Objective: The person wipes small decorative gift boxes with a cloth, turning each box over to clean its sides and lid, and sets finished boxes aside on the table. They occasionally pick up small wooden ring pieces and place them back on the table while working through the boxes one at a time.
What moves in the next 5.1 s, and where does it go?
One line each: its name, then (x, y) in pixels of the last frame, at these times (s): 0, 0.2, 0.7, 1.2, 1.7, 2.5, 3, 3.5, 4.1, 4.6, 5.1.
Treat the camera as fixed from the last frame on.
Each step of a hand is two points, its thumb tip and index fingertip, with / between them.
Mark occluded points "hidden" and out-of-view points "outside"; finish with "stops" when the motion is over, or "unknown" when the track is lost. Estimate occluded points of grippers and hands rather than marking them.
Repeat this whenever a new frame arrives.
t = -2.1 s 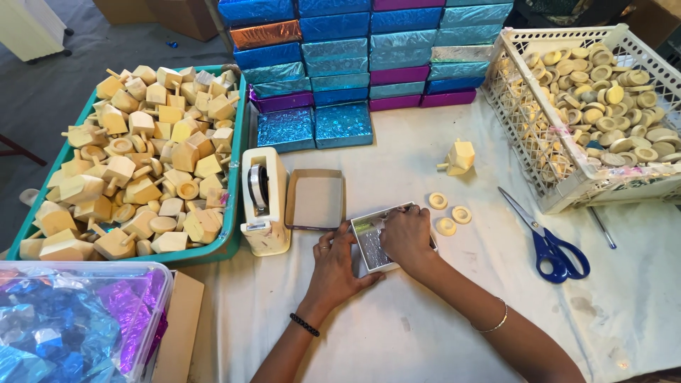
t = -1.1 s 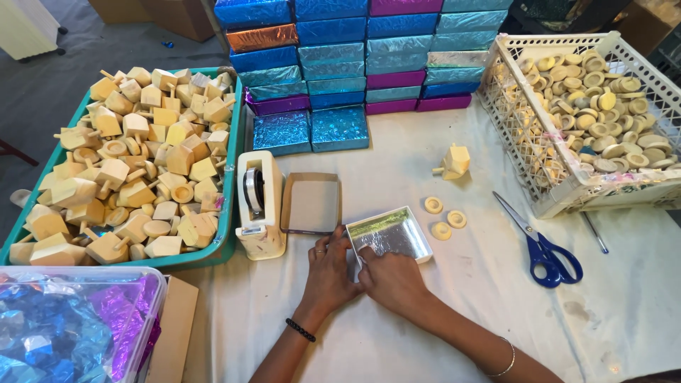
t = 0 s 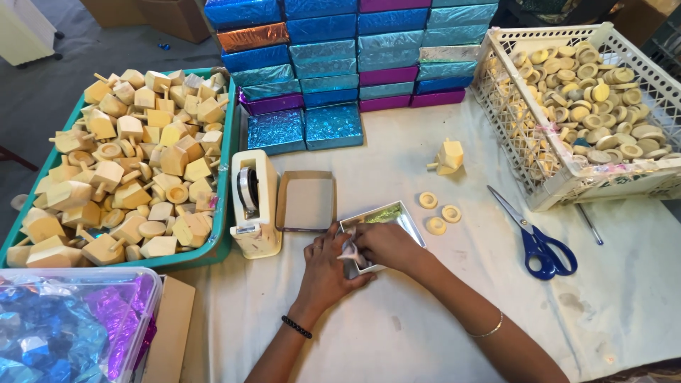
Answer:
white box with shiny foil lining: (381, 235) (383, 236) (380, 234) (379, 235) (382, 234) (386, 235) (378, 240) (381, 234) (366, 212) (392, 122) (398, 130)
small pale pink cloth: (351, 252) (353, 241) (378, 217) (389, 226) (366, 256) (354, 236) (384, 227) (368, 258) (397, 234) (386, 291) (383, 289)
left hand: (372, 279)/(348, 235) (372, 279)/(348, 234) (370, 278)/(346, 233) (373, 278)/(346, 234) (373, 277)/(347, 233) (374, 279)/(350, 232) (373, 280)/(349, 233) (374, 281)/(349, 232) (364, 260)/(338, 224) (385, 165)/(382, 130) (403, 156)/(382, 120)
right hand: (365, 254)/(361, 249) (364, 247)/(357, 238) (370, 239)/(387, 236) (382, 243)/(399, 253) (363, 253)/(380, 263) (363, 250)/(359, 244) (390, 224)/(389, 222) (379, 258)/(371, 257) (426, 238)/(414, 238) (392, 288)/(394, 284) (391, 291)/(392, 288)

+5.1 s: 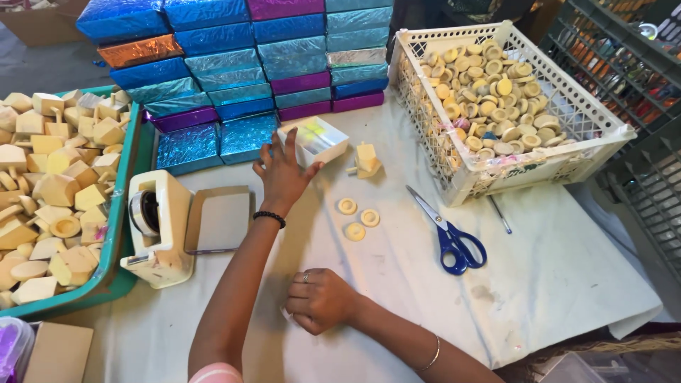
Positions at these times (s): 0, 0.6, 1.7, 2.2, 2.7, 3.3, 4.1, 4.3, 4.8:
cardboard box lid with printed white sides: (220, 219) (221, 213) (297, 238) (312, 245) (294, 252) (306, 242) (288, 240) (280, 236) (292, 245)
small pale pink cloth: (286, 313) hidden (270, 276) (266, 291) (304, 229) (276, 260) (316, 247) (311, 245) (321, 244)
left hand: (321, 167)/(293, 132) (257, 247)/(243, 220) (283, 286)/(267, 261) (283, 289)/(282, 263) (284, 281)/(270, 251) (285, 286)/(275, 253) (279, 277)/(264, 256) (274, 273)/(257, 255) (284, 287)/(285, 261)
right hand: (296, 313)/(296, 311) (296, 314)/(296, 310) (279, 287)/(270, 273) (272, 285)/(262, 269) (317, 240)/(293, 235) (289, 269)/(269, 265) (330, 228)/(330, 212) (326, 229)/(322, 215) (322, 233)/(317, 224)

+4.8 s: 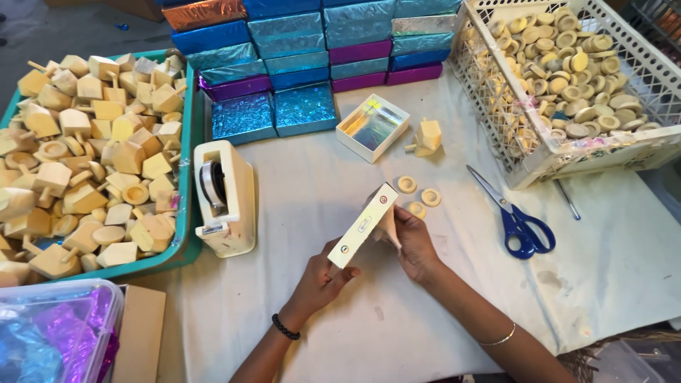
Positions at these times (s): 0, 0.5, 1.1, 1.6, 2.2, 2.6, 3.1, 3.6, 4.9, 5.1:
cardboard box lid with printed white sides: (363, 226) (326, 199) (332, 197) (327, 203) (326, 203) (361, 216) (354, 220) (358, 237) stops
small pale pink cloth: (387, 226) (351, 268) (346, 250) (353, 234) (359, 231) (356, 236) (375, 216) (378, 221) (396, 204) (397, 204)
left hand: (356, 268)/(356, 242) (332, 247)/(329, 239) (335, 252)/(338, 233) (343, 258)/(343, 240) (344, 255)/(349, 233) (330, 261)/(335, 252) (333, 258)/(334, 254) (344, 270)/(354, 257) (331, 276)/(344, 265) (340, 271)/(347, 265)
right hand: (389, 215)/(382, 205) (350, 264)/(340, 258) (358, 261)/(353, 252) (365, 245)/(358, 241) (368, 245)/(364, 239) (372, 248)/(364, 241) (382, 223)/(379, 210) (376, 241)/(371, 235) (396, 213)/(396, 202) (392, 214)/(398, 202)

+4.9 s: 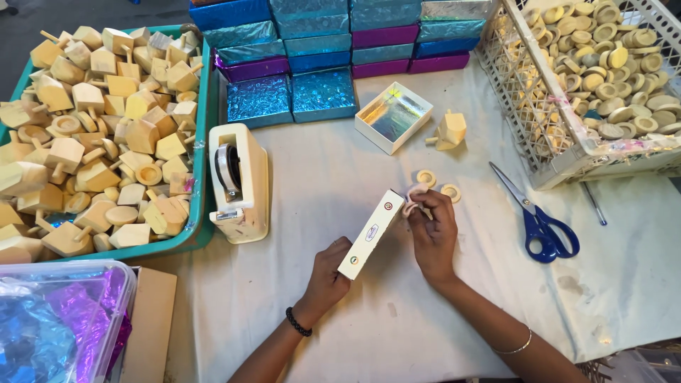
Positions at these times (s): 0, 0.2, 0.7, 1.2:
cardboard box lid with printed white sides: (371, 234) (373, 237) (392, 249) (368, 202)
small pale pink cloth: (413, 200) (414, 200) (351, 226) (407, 208)
left hand: (341, 270)/(355, 259) (351, 266)/(359, 260) (364, 280)/(364, 277) (322, 229)/(317, 206)
right hand: (412, 209)/(414, 198) (408, 210)/(415, 198) (401, 230)/(399, 218) (422, 202)/(417, 191)

